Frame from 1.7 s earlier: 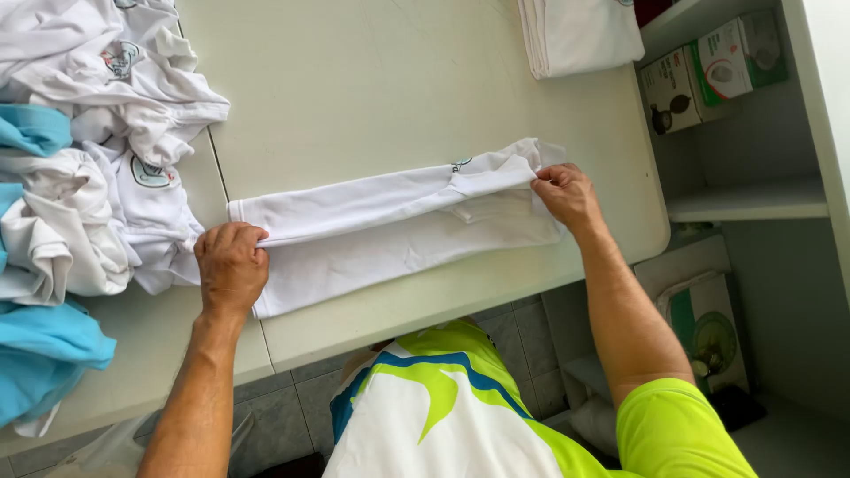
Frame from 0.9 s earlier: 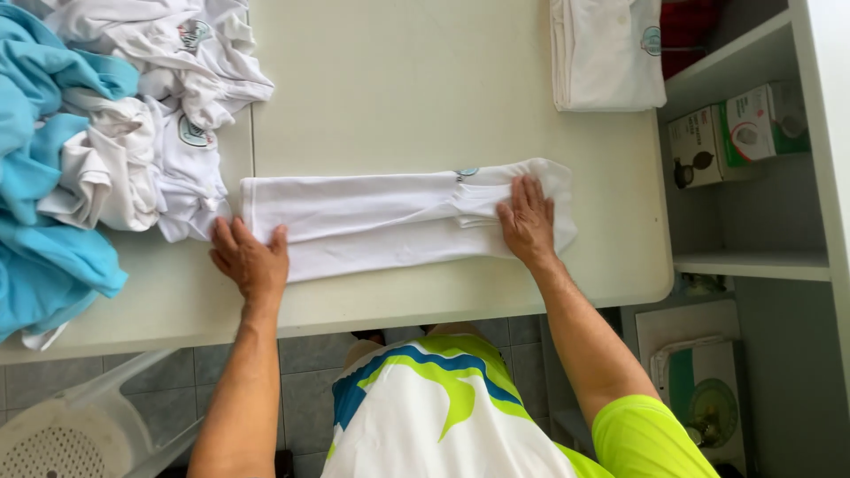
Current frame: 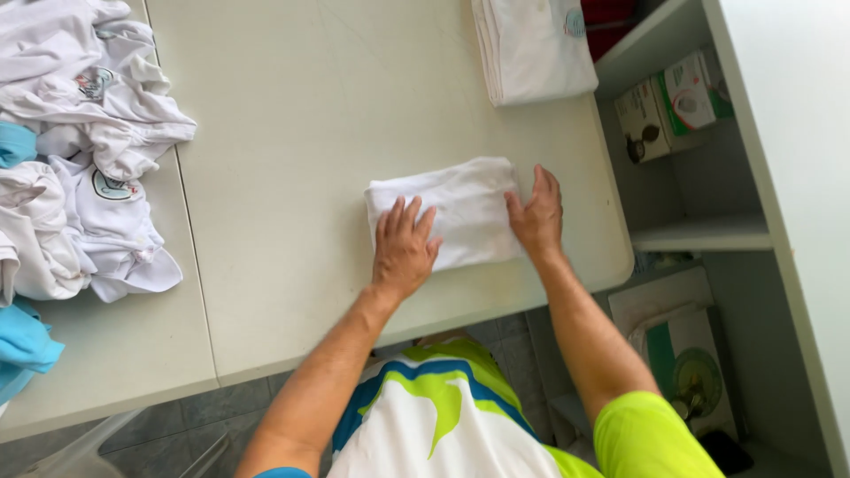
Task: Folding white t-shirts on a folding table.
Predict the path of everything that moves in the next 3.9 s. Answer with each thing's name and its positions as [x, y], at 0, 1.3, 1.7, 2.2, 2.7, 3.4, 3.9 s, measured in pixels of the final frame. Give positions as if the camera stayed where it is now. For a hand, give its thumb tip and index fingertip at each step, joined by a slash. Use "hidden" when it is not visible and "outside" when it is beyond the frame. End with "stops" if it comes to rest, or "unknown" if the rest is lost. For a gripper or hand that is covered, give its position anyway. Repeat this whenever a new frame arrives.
white polo shirt with logo: [449, 215] [325, 202] [348, 217] [386, 198] [382, 200] [459, 184] outside
left hand: [437, 239]/[428, 210] [337, 296]/[336, 292] [336, 250]/[316, 242] [386, 230]/[378, 225] [379, 235]/[377, 233] [448, 181]/[454, 168] [536, 42]/[522, 47]
right hand: [512, 192]/[538, 165] [432, 232]/[447, 204] [384, 229]/[405, 212] [410, 196]/[412, 190] [373, 137]/[367, 108] [485, 170]/[478, 172] [587, 20]/[586, 20]

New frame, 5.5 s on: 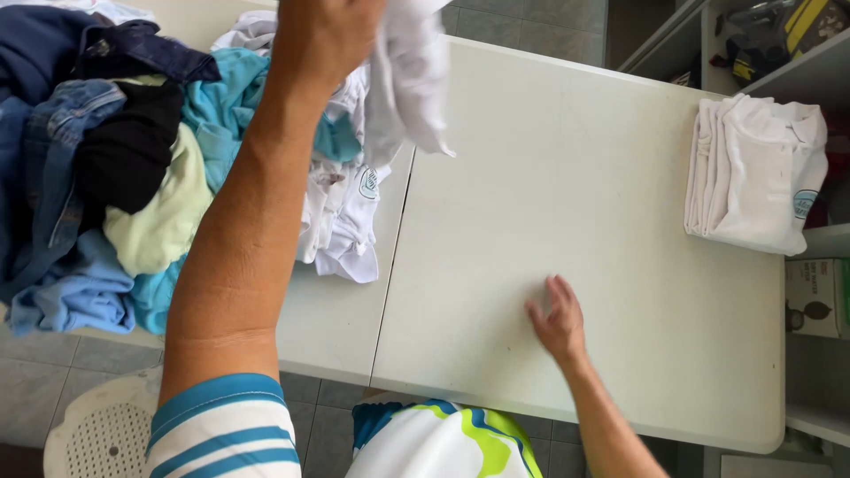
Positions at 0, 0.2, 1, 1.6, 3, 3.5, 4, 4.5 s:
white t-shirt with logo: [405, 73] [471, 99] [686, 183] [560, 274] [598, 349] [541, 200] [530, 221] [534, 298]
right hand: [536, 297]/[554, 270] [585, 214]/[644, 169] [758, 318]/[766, 319] [633, 324]/[639, 304] unknown

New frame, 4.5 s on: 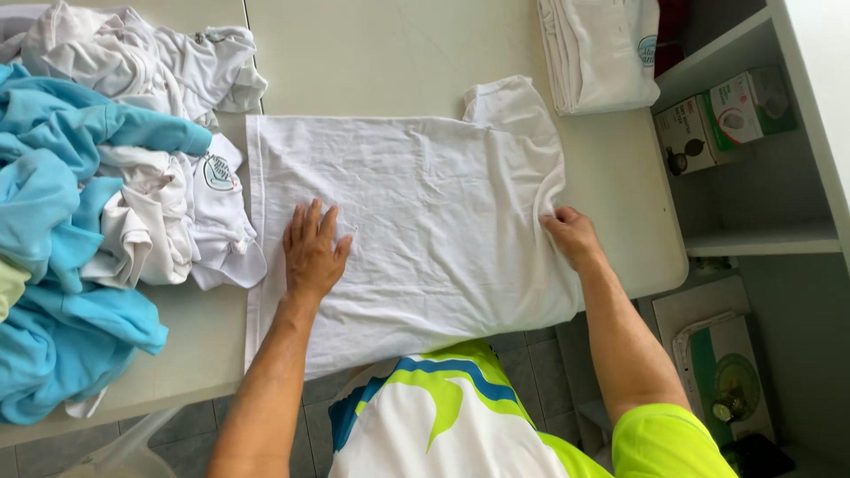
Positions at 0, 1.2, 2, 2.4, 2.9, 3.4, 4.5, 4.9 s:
white t-shirt with logo: [412, 232] [401, 237] [391, 192] [393, 180] [394, 205] [401, 196] [400, 223] [405, 216]
left hand: [346, 240]/[332, 210] [332, 267]/[310, 237] [290, 148]/[261, 119] [284, 180]/[256, 152] [279, 292]/[259, 267] [264, 339]/[250, 340] [289, 394]/[290, 376] [268, 350]/[267, 334]
right hand: [561, 219]/[571, 215] [498, 154]/[506, 135] [461, 101]/[472, 74] [491, 138]/[505, 109] [521, 228]/[536, 202] [535, 248]/[558, 225] [572, 307]/[564, 302] [601, 236]/[597, 235]

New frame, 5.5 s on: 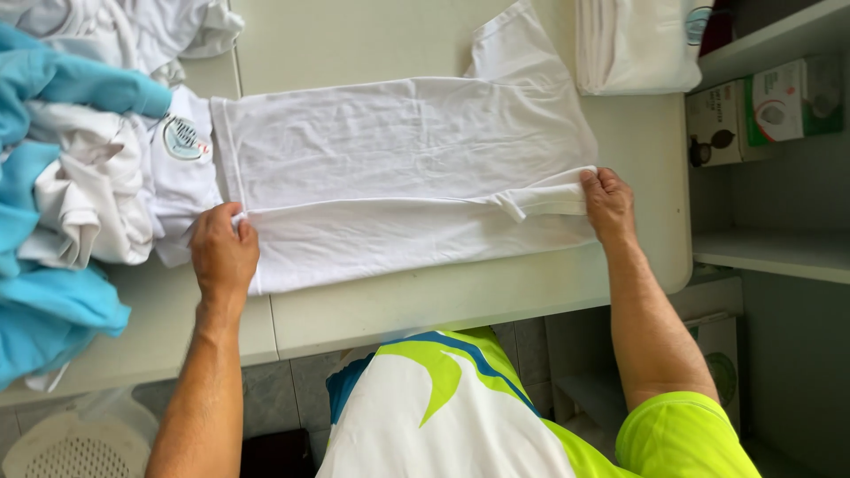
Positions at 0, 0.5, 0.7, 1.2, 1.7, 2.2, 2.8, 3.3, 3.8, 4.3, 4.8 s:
white t-shirt with logo: [412, 179] [409, 174] [421, 192] [420, 200] [430, 233] [423, 250] [403, 235] [483, 227] [491, 220] [495, 239] [494, 188]
left hand: [250, 224]/[244, 208] [316, 231]/[296, 198] [318, 250]/[299, 214] [267, 133]/[270, 111] [250, 238]/[258, 227] [288, 275]/[271, 253] [258, 251]/[237, 245] [446, 243]/[439, 217] [456, 251]/[447, 212] [450, 203]/[438, 208] [527, 312]/[523, 309]
right hand: [587, 171]/[584, 171] [536, 197]/[546, 172] [552, 215]/[570, 187] [555, 103]/[569, 85] [609, 184]/[608, 180] [569, 218]/[566, 198] [494, 256]/[494, 225] [544, 211]/[535, 200] [509, 234]/[519, 194] [527, 255]/[553, 223] [559, 245]/[569, 226]

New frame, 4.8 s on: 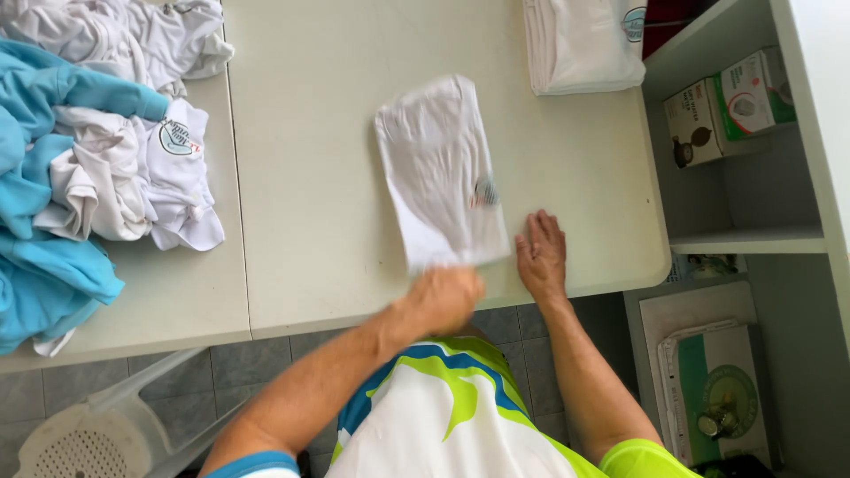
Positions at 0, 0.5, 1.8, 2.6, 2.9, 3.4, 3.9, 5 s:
white t-shirt with logo: [441, 179] [458, 193] [587, 174] stops
white t-shirt with logo: [133, 40] [133, 40] [72, 24] outside [257, 110] [381, 175] [331, 75] [212, 156]
left hand: [473, 290]/[471, 289] [432, 308]/[426, 308] [205, 73]/[201, 64] outside [249, 164]/[257, 138] [336, 202]/[317, 177] [208, 97]/[197, 85] [206, 154]/[213, 140]
right hand: [516, 238]/[525, 220] [435, 211]/[449, 174] [384, 226]/[394, 196] [385, 224]/[396, 195] [422, 177]/[409, 168] [432, 218]/[436, 214] [493, 111]/[484, 114] [379, 191]/[392, 143]

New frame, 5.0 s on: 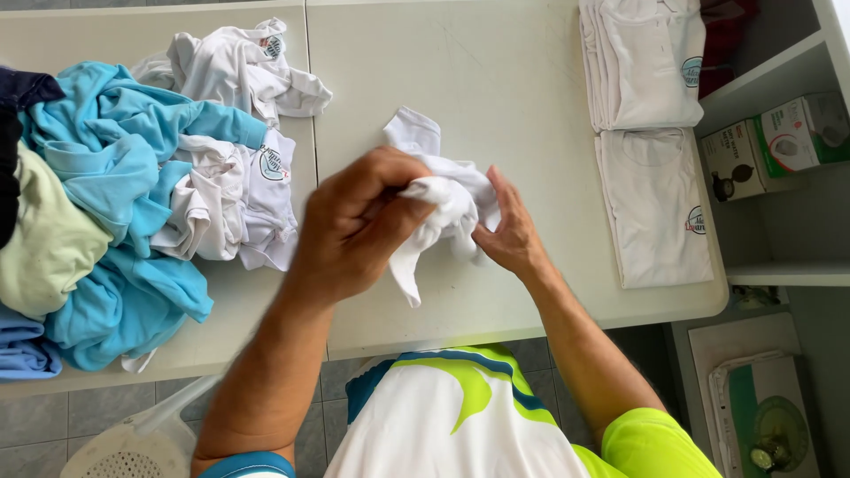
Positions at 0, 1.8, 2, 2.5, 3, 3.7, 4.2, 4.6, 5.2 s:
white t-shirt with logo: [438, 206] [499, 69] [448, 134] [436, 184] [420, 194] [414, 204] [405, 221] [416, 243] outside
left hand: [421, 202]/[424, 189] [333, 87]/[326, 60] [355, 190]/[359, 177] [287, 118]/[274, 101] [281, 110]/[259, 95] [289, 277]/[274, 262] [257, 243]/[255, 229] [263, 278]/[269, 270] [101, 13]/[110, 8]

